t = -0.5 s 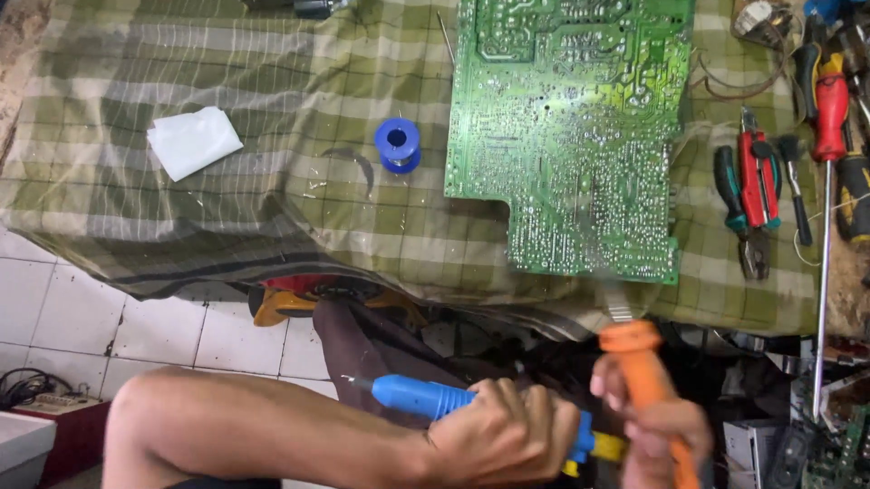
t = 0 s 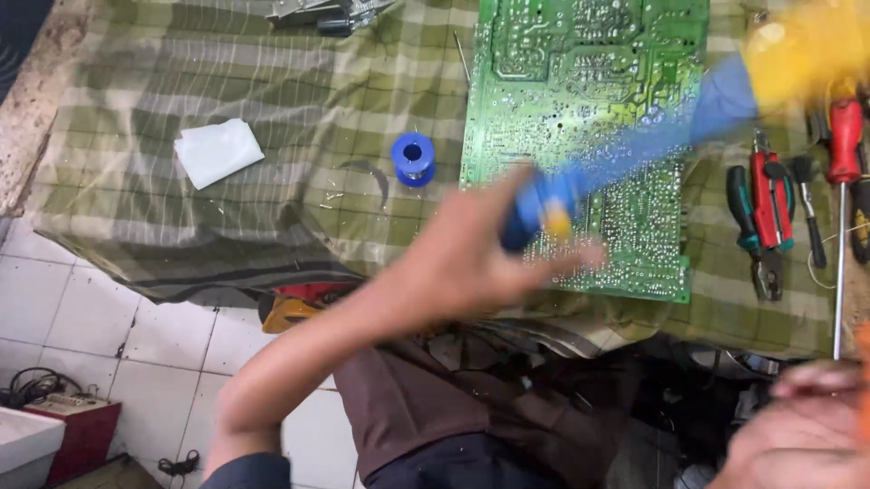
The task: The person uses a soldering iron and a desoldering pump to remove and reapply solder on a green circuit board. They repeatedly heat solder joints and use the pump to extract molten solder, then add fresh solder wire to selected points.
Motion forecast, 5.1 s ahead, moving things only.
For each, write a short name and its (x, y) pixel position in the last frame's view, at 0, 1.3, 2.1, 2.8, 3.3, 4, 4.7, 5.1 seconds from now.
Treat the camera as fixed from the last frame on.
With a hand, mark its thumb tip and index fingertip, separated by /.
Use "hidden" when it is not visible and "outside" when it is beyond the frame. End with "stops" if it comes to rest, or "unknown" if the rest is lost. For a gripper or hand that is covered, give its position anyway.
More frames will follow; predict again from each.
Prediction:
blue and yellow desoldering pump: (598, 170) (472, 49) (471, 49) (461, 53) (469, 56) (474, 58) (484, 62) (492, 62)
orange-handled soldering iron: (862, 360) (650, 230) (574, 176) (585, 203) (601, 306) (599, 309) (603, 320) (598, 308)
left hand: (597, 267)/(556, 239) outside/(481, 28) (411, 7)/(478, 24) (398, 5)/(461, 21) (416, 9)/(472, 55) (431, 11)/(482, 61) (449, 17)/(498, 68) (450, 25)/(508, 72)
right hand: (858, 402)/(833, 361) (621, 273)/(632, 270) (529, 200)/(546, 214) (544, 231)/(559, 243) (623, 345)/(628, 333) (622, 340)/(629, 337) (628, 349)/(622, 351) (616, 340)/(624, 341)

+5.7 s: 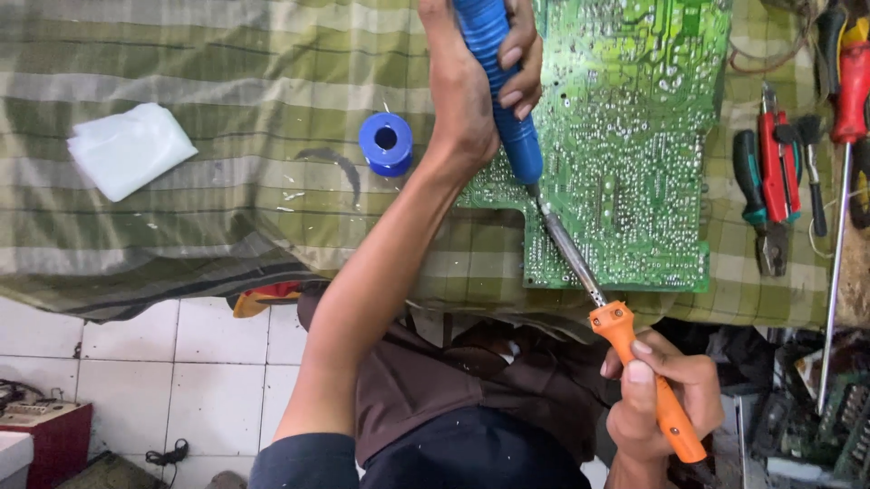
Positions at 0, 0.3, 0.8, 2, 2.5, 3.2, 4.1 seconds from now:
blue and yellow desoldering pump: (491, 43) (469, 31) (562, 438) (549, 7) (493, 16) (490, 42) (491, 52)
orange-handled soldering iron: (613, 323) (719, 353) outside (688, 355) (612, 332) (628, 315) (629, 316)
left hand: outside/(510, 40) outside (573, 410)/(571, 419) outside outside outside/(508, 31) outside/(513, 49)
right hand: (640, 365)/(641, 370) (751, 412)/(755, 391) outside (714, 425)/(720, 390) (635, 382)/(630, 364) (658, 353)/(654, 351) (661, 353)/(658, 352)

